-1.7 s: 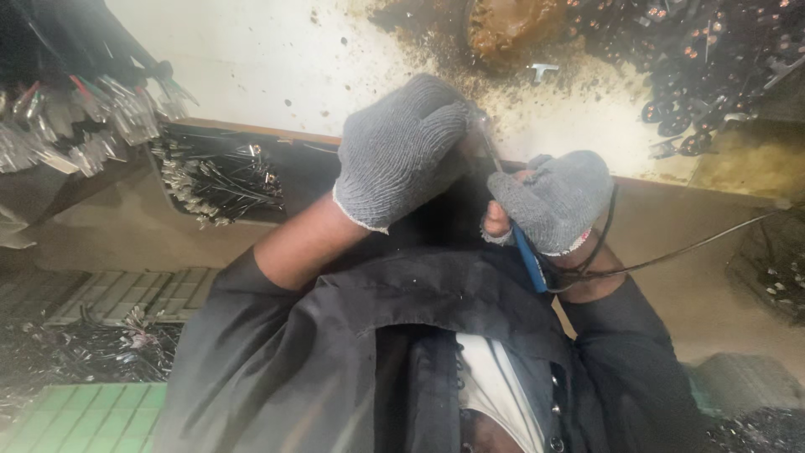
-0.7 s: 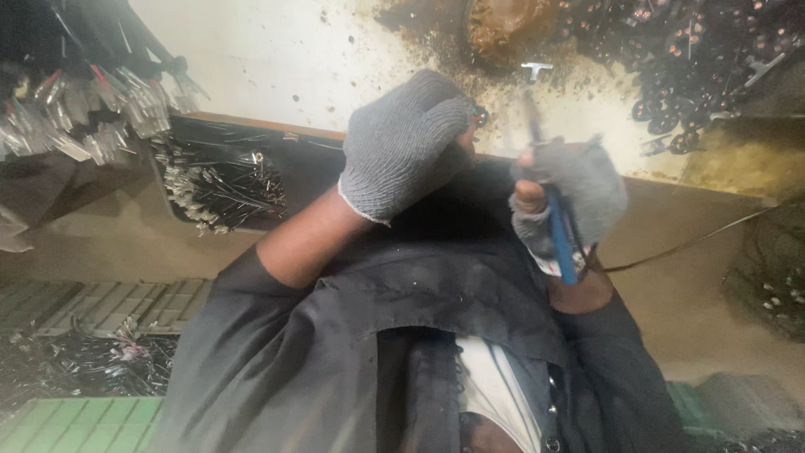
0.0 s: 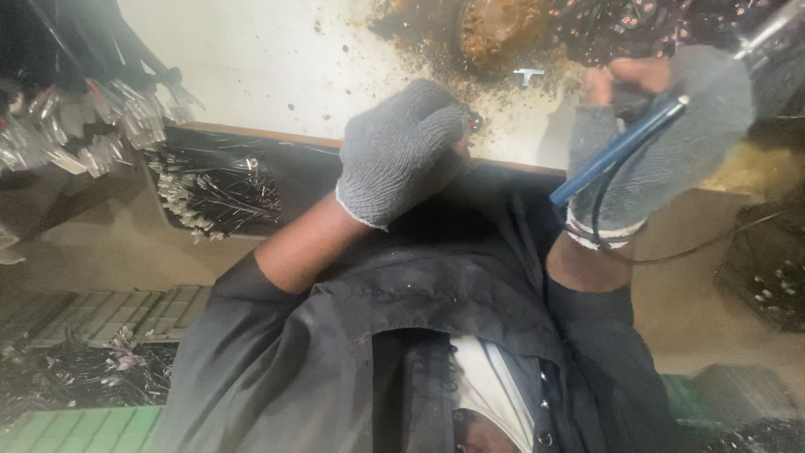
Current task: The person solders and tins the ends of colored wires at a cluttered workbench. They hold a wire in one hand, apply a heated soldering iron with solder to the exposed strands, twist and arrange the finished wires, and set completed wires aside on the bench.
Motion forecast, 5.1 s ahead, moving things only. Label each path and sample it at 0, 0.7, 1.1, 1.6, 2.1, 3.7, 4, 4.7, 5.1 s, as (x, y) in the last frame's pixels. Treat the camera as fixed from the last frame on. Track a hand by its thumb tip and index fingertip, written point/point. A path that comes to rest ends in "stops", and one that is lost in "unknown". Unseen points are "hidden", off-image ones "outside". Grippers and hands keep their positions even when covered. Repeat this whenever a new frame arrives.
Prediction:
blue-handled soldering iron: (686, 101) (583, 166) (557, 129) (517, 148) (585, 170) (547, 154) (587, 173) (517, 151) (596, 151)
black disc with copper contacts: hidden hidden hidden hidden (512, 116) (507, 107) (511, 126) (462, 113) (461, 112)
left hand: (460, 126)/(457, 131) (463, 125)/(455, 129) (459, 126)/(458, 126) (460, 128)/(459, 129) (464, 124)/(457, 126) outside (473, 157)/(470, 116) (436, 143)/(448, 118) (441, 135)/(448, 123)
right hand: (596, 75)/(630, 74) (514, 160)/(522, 162) (505, 116)/(519, 113) (477, 152)/(493, 154) (512, 141)/(517, 123) (486, 132)/(514, 112) (522, 138)/(526, 132) (491, 121)/(486, 95) (531, 126)/(566, 112)

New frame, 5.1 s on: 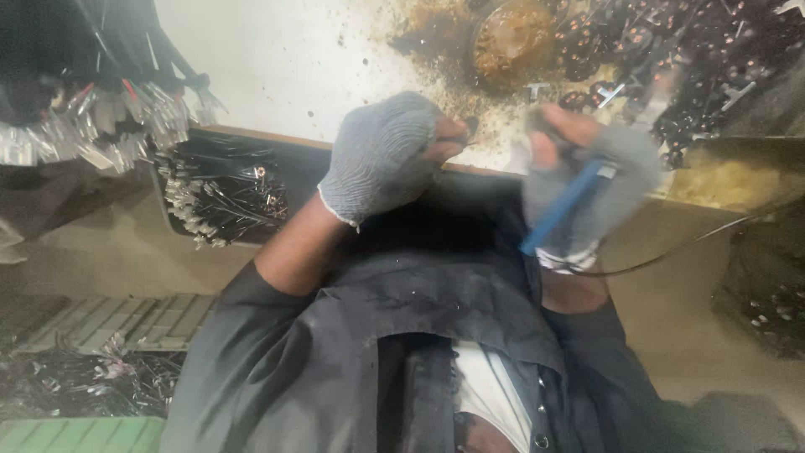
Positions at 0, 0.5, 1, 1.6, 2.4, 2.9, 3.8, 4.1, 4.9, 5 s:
blue-handled soldering iron: (597, 164) (512, 217) (509, 216) (503, 215) (499, 212) (498, 212) (516, 215) (539, 197) (569, 200) (560, 199)
left hand: (448, 147)/(456, 136) (457, 138)/(471, 123) (446, 149)/(480, 129) (457, 119)/(443, 132) (443, 145)/(467, 123) (461, 130)/(456, 135) (468, 126)/(458, 121) (467, 134)/(461, 126) (452, 147)/(448, 135) (455, 151)/(451, 143)
right hand: (537, 139)/(569, 127) (488, 202)/(497, 214) (483, 203)/(496, 216) (475, 217)/(479, 222) (480, 204)/(471, 213) (479, 206)/(465, 212) (483, 205)/(497, 195) (514, 201)/(512, 184) (552, 198)/(541, 171) (547, 207)/(537, 168)

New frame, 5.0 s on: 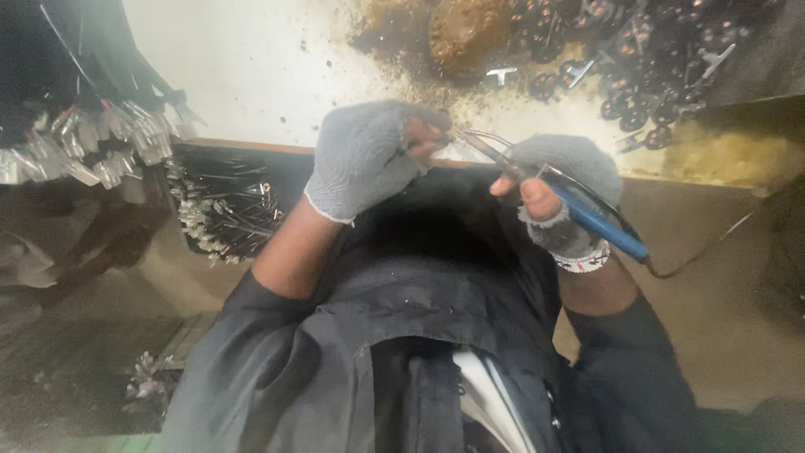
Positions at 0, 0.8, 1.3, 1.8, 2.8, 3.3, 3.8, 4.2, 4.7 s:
blue-handled soldering iron: (543, 185) (567, 169) (532, 138) (529, 142) (568, 184) (552, 224) (568, 154) stops
cable with red and green leads: hidden hidden hidden hidden (457, 192) (440, 163) (434, 159) (437, 164) (449, 183)
left hand: (436, 146)/(429, 138) (449, 139)/(432, 145) (162, 69)/(127, 49) (62, 73)/(40, 55) (448, 205)/(445, 183) (454, 202)/(442, 165) (448, 172)/(442, 157) (451, 172)/(434, 157) (449, 172)/(445, 164)
right hand: (528, 193)/(519, 156) (492, 123)/(494, 116) (467, 132)/(487, 134) (466, 129)/(485, 127) (505, 179)/(516, 169) (476, 194)/(490, 185) (476, 177)/(495, 174) (471, 167)/(494, 165) (469, 162)/(498, 156)

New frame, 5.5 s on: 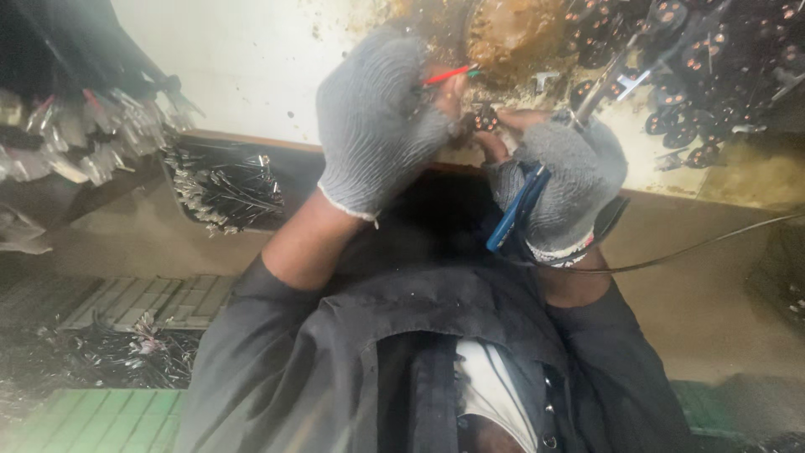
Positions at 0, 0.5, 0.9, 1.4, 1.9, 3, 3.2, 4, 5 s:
blue-handled soldering iron: (553, 160) (549, 189) (538, 211) (519, 216) (517, 214) (527, 211) (523, 212) (526, 217) (563, 147)
cable with red and green leads: (435, 79) (457, 136) (465, 133) (476, 134) stops
left hand: (460, 75)/(425, 75) (447, 145)/(435, 136) (452, 137)/(442, 132) (456, 146)/(446, 137) (461, 144)/(444, 134) (459, 143)/(448, 131) (465, 140)/(452, 130) (461, 140)/(448, 132) (470, 141)/(455, 128)
right hand: (480, 130)/(506, 128) (516, 218)/(535, 165) (514, 208)/(546, 170) (508, 197)/(510, 188) (502, 208)/(504, 192) (503, 203)/(513, 183) (500, 208)/(509, 191) (503, 213)/(513, 193) (495, 149)/(504, 134)

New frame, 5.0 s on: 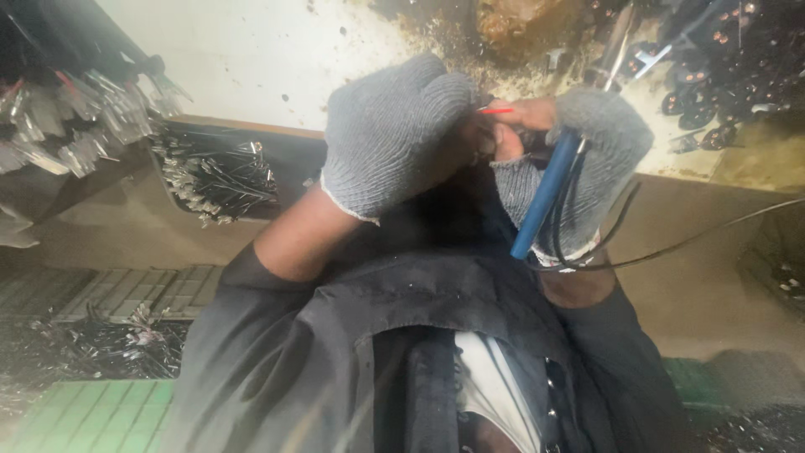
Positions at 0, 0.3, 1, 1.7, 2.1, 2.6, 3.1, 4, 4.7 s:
blue-handled soldering iron: (575, 130) (592, 120) (577, 149) (588, 169) (631, 148) (607, 151) (617, 177) (553, 148) (547, 153)
cable with red and green leads: (484, 111) (487, 110) (477, 141) (466, 159) (438, 59) (438, 58) (463, 194) (477, 124) (480, 123)
left hand: (474, 124)/(460, 110) (471, 118)/(459, 110) (472, 150)/(461, 142) (466, 168)/(448, 164) (457, 63)/(438, 61) (469, 58)/(443, 64) (487, 216)/(467, 209) (469, 137)/(445, 134) (470, 133)/(449, 137)
right hand: (502, 132)/(512, 116) (496, 128)/(510, 118) (492, 140)/(494, 141) (486, 175)/(499, 163) (566, 106)/(580, 101) (531, 108)/(541, 111) (503, 167)/(525, 132) (488, 137)/(503, 117) (506, 134)/(499, 115)

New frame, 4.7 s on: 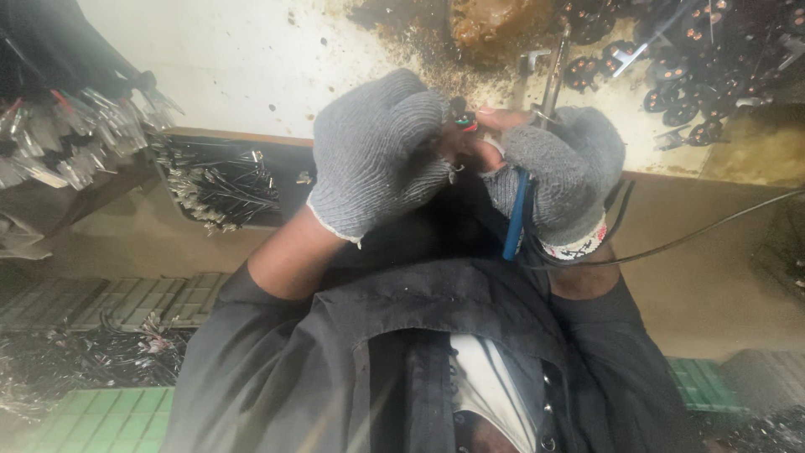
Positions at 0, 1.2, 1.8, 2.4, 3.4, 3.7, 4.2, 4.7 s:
blue-handled soldering iron: (532, 154) (520, 207) (526, 208) (525, 212) (572, 194) (677, 145) (657, 168) (576, 123)
right hand: (491, 137)/(483, 117) (497, 206)/(513, 182) (499, 206)/(512, 184) (502, 206)/(511, 187) (539, 196)/(542, 177) (579, 129)/(614, 121) (531, 134)/(572, 124) (530, 90)/(545, 103)

